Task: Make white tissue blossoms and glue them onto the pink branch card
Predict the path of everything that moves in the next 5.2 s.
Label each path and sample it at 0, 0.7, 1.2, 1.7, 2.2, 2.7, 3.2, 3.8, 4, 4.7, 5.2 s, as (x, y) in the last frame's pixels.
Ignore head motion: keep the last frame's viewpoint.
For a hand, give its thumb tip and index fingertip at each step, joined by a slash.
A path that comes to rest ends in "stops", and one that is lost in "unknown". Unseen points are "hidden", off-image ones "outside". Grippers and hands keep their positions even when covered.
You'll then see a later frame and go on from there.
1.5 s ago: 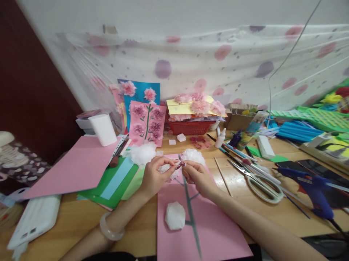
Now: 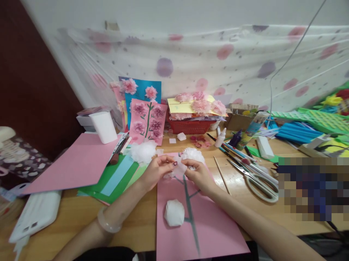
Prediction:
stack of small white tissue squares: (186, 167) (188, 172) (187, 171) (185, 170) (184, 169) (184, 169) (184, 169) (181, 168) (178, 171) (179, 165) (184, 169)
left hand: (177, 163)/(174, 163) (173, 161)/(175, 159) (181, 175)/(181, 177) (178, 171)/(176, 173) (179, 170)/(175, 175) (176, 167)/(175, 163) (178, 168)/(176, 170) (173, 162)/(170, 163) (177, 162)/(171, 163) (176, 163)/(174, 161) (176, 165)/(174, 167)
right hand: (178, 166)/(178, 168) (183, 156)/(178, 158) (181, 156)/(179, 163) (179, 164)/(177, 160) (179, 169)/(175, 160) (179, 168)/(175, 158) (180, 166)/(177, 159) (180, 166)/(182, 160) (179, 169)/(180, 164) (178, 169)/(182, 169) (183, 161)/(184, 169)

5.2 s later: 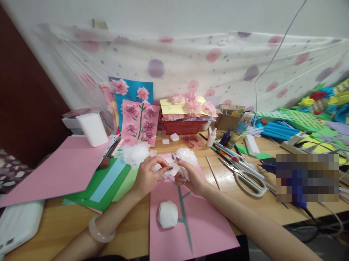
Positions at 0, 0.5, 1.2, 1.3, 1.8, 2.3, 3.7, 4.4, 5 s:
single white tissue square: (170, 173) (165, 158) hidden hidden hidden hidden hidden hidden hidden
single white tissue square: hidden hidden hidden hidden hidden hidden (169, 164) (158, 154) (151, 151)
left hand: (169, 165)/(166, 167) (162, 155)/(156, 154) (170, 166)/(174, 163) (170, 166)/(173, 163) (170, 167)/(169, 170) (172, 169)/(167, 171) (166, 163)/(167, 164) (154, 151)/(153, 153) (147, 149)/(147, 150)
right hand: (175, 161)/(177, 169) (175, 163)/(182, 165) (173, 166)/(175, 168) (174, 163)/(175, 168) (174, 166)/(177, 172) (175, 168)/(176, 171) (171, 166)/(172, 171) (170, 165)/(168, 162) (170, 166)/(175, 171)

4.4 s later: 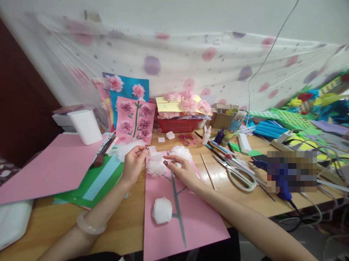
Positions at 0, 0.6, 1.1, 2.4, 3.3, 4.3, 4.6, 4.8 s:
stack of small white tissue squares: (174, 163) (173, 165) (169, 160) (167, 161) (174, 161) (169, 160) stops
single white tissue square: (153, 152) (146, 149) hidden hidden hidden hidden hidden hidden
single white tissue square: hidden hidden hidden (164, 162) (146, 149) hidden hidden hidden
left hand: (149, 148)/(148, 150) (142, 147)/(143, 147) (162, 161)/(166, 155) (161, 160)/(163, 159) (142, 148)/(142, 148) (164, 162)/(164, 164) (163, 162)/(160, 164) (164, 162)/(161, 166)
right hand: (165, 162)/(163, 159) (165, 163)/(170, 168) (169, 161)/(173, 165) (165, 162)/(167, 164) (169, 159)/(171, 163) (170, 161)/(170, 167) (169, 162)/(166, 164) (168, 161)/(166, 164)

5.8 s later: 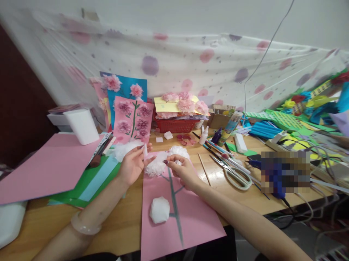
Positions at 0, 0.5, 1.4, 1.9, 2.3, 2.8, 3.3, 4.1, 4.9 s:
stack of small white tissue squares: (172, 162) (170, 159) (173, 169) (173, 168) (175, 168) (167, 161) (166, 161) (171, 164) (165, 162)
left hand: (145, 149)/(145, 149) (139, 145)/(140, 147) (162, 166)/(165, 166) (162, 164)/(158, 165) (157, 156)/(151, 157) (163, 162)/(155, 156) (162, 163)/(158, 158) (157, 155)/(156, 158) (158, 164)/(166, 161)
right hand: (165, 161)/(167, 163) (166, 160)/(164, 162) (169, 153)/(165, 157) (172, 164)/(163, 157) (172, 167)/(167, 160) (167, 161)/(169, 166) (167, 161)/(171, 165) (164, 165)/(169, 167) (165, 162)/(166, 165)

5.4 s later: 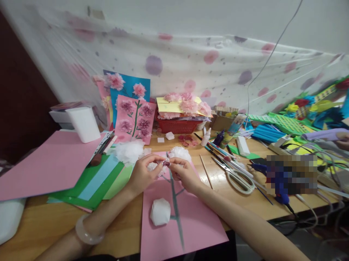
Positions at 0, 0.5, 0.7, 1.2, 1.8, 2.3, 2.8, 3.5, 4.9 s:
single white tissue square: (164, 166) (140, 147) hidden hidden hidden hidden hidden hidden hidden
single white tissue square: hidden hidden hidden hidden hidden (164, 165) (161, 161) (150, 149) hidden
left hand: (163, 162)/(165, 161) (138, 145)/(138, 144) (149, 149)/(149, 143) (162, 164)/(164, 161) (163, 164)/(160, 166) (163, 161)/(163, 159) (158, 155)/(155, 153) (150, 148)/(148, 148) (136, 159)/(145, 158)

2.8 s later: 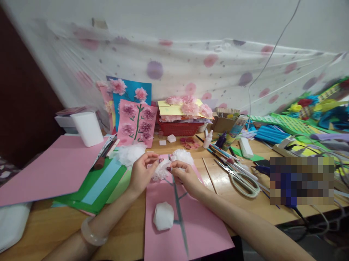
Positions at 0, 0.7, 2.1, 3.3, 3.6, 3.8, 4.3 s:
stack of small white tissue squares: (174, 168) (174, 168) hidden hidden (195, 154) (183, 162) (178, 167)
single white tissue square: (163, 165) (152, 153) hidden hidden hidden hidden hidden
left hand: (160, 159)/(157, 156) (152, 151)/(150, 151) (138, 163)/(147, 162) (141, 159)/(147, 156) (143, 155)/(144, 157) (138, 155)/(145, 153) (141, 158)/(148, 148)

